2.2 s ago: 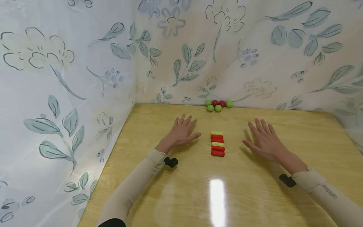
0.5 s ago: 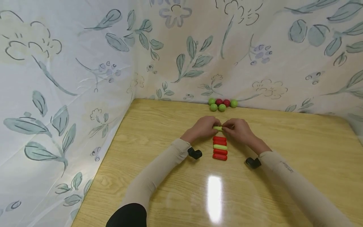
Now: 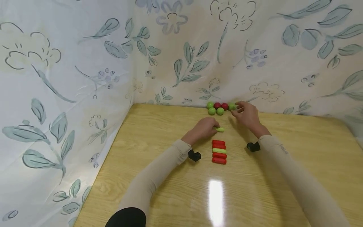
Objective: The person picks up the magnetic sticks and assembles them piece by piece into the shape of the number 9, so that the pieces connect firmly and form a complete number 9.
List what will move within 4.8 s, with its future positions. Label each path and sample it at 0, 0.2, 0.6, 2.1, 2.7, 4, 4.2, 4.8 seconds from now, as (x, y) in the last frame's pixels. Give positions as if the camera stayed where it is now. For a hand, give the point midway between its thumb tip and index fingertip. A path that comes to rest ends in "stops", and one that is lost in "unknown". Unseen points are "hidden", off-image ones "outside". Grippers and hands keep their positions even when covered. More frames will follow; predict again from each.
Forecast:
green magnetic ball: (233, 107) (232, 106) (234, 108) (229, 126) stops
green magnetic ball: (212, 111) (212, 111) (212, 111) (212, 111) (212, 111) (212, 113) (212, 115) (210, 121)
left hand: (220, 130) (219, 130) (220, 130) (220, 123) (214, 111) (215, 114) (215, 115) (213, 122)
right hand: (235, 109) (233, 106) (234, 108) (230, 126) stops

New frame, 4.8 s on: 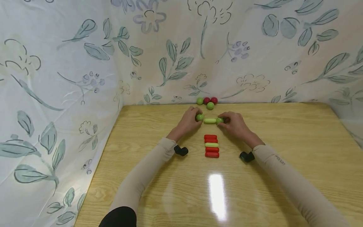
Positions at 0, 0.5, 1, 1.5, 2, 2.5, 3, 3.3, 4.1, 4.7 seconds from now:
red magnetic stick: (210, 137) (210, 137) (210, 137) (210, 137) (210, 137) (211, 138) (211, 135) (210, 132) (199, 127) (199, 126)
left hand: (203, 118) (203, 120) (203, 120) (202, 119) (205, 130) (213, 136) (213, 137) (212, 134) (201, 125) (200, 125)

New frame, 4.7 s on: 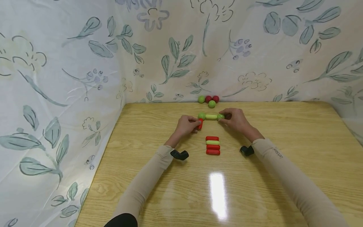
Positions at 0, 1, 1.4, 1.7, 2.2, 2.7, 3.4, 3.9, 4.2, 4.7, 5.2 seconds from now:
green magnetic ball: (212, 104) (212, 104) (212, 104) (212, 104) (211, 104) (211, 104) (214, 102) (224, 104) (230, 106) (235, 112) (230, 120)
right hand: (221, 117) (220, 115) (219, 114) (221, 105) (213, 103) (211, 104) (215, 103) (225, 104) (231, 105) (238, 112) (232, 121)

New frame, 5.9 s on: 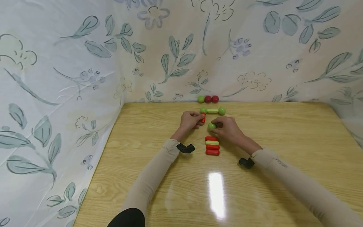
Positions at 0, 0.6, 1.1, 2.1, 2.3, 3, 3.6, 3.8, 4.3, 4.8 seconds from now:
green magnetic ball: (212, 127) (204, 128) (203, 126) stops
left hand: (205, 116) (204, 117) (204, 117) (200, 122) (201, 125) stops
right hand: (212, 127) (205, 129) (204, 127) (204, 125) (204, 125) (209, 129) (214, 137) (213, 137) stops

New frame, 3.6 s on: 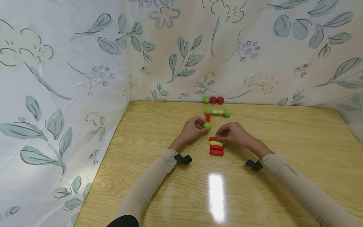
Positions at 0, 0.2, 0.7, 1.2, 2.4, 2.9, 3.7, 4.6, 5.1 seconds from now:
red magnetic stick: (215, 139) (215, 138) (214, 138) (213, 138) (216, 128) stops
left hand: (209, 127) (209, 127) (208, 127) (208, 127) (209, 127) (209, 127) (209, 126) (209, 127) (206, 117)
right hand: (218, 138) (218, 138) (217, 138) (215, 139) (218, 129) stops

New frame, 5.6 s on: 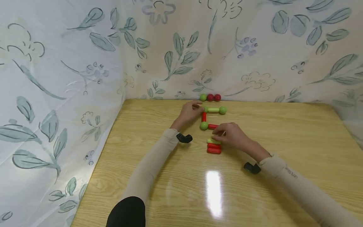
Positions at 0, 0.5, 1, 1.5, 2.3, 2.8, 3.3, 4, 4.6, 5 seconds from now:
yellow-green magnetic stick: (213, 141) (212, 141) (214, 141) (224, 136) (225, 123) (224, 119) stops
left hand: (204, 106) (206, 108) (206, 108) (206, 108) (206, 108) (206, 108) (206, 109) (199, 116) (207, 128) (205, 128)
right hand: (215, 137) (213, 142) (216, 144) (228, 138) (227, 123) (227, 119) stops

